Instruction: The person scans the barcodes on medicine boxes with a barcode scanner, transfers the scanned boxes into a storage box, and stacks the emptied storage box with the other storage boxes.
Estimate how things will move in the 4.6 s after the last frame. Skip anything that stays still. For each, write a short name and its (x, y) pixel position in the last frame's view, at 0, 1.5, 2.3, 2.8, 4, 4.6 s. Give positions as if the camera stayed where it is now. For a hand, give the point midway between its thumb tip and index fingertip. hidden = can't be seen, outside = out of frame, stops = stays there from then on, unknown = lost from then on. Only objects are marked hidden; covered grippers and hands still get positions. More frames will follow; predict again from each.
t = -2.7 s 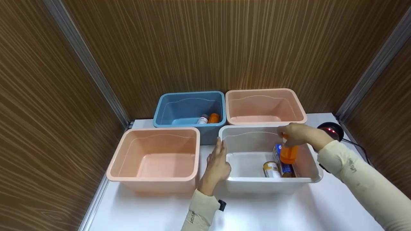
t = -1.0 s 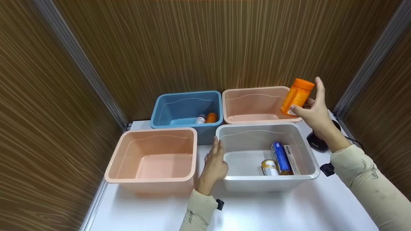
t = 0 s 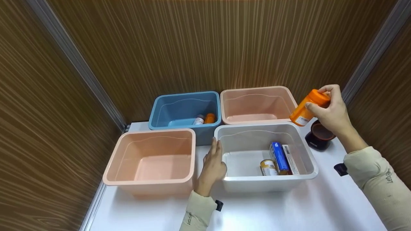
orange plastic medicine bottle: (309, 108) (317, 134) stops
right hand: (315, 96) (316, 125) (319, 127) (321, 129) (319, 132) (321, 127)

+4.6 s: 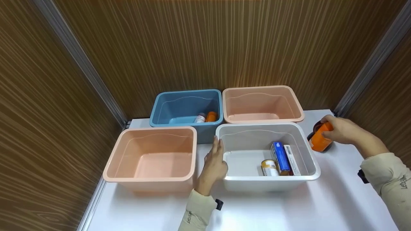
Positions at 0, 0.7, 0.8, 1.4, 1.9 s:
orange plastic medicine bottle: (322, 137) (322, 135) (320, 130) (322, 125) hidden
right hand: (324, 128) (326, 128) (326, 125) (326, 119) unknown

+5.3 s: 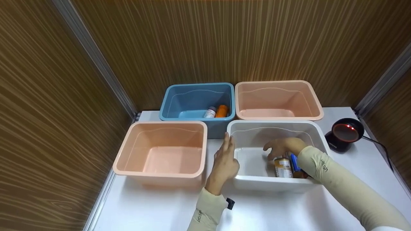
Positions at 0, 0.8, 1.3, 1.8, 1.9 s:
white and yellow medicine bottle with grey cap: (283, 169) (292, 170) (278, 152) (277, 106) (278, 105)
right hand: (269, 155) (281, 165) (281, 141) (286, 105) (287, 104)

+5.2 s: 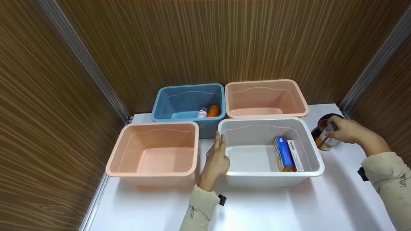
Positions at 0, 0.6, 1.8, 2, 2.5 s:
white and yellow medicine bottle with grey cap: (328, 138) (328, 136) (324, 125) (320, 118) hidden
right hand: (330, 128) (329, 125) (326, 112) (321, 105) unknown

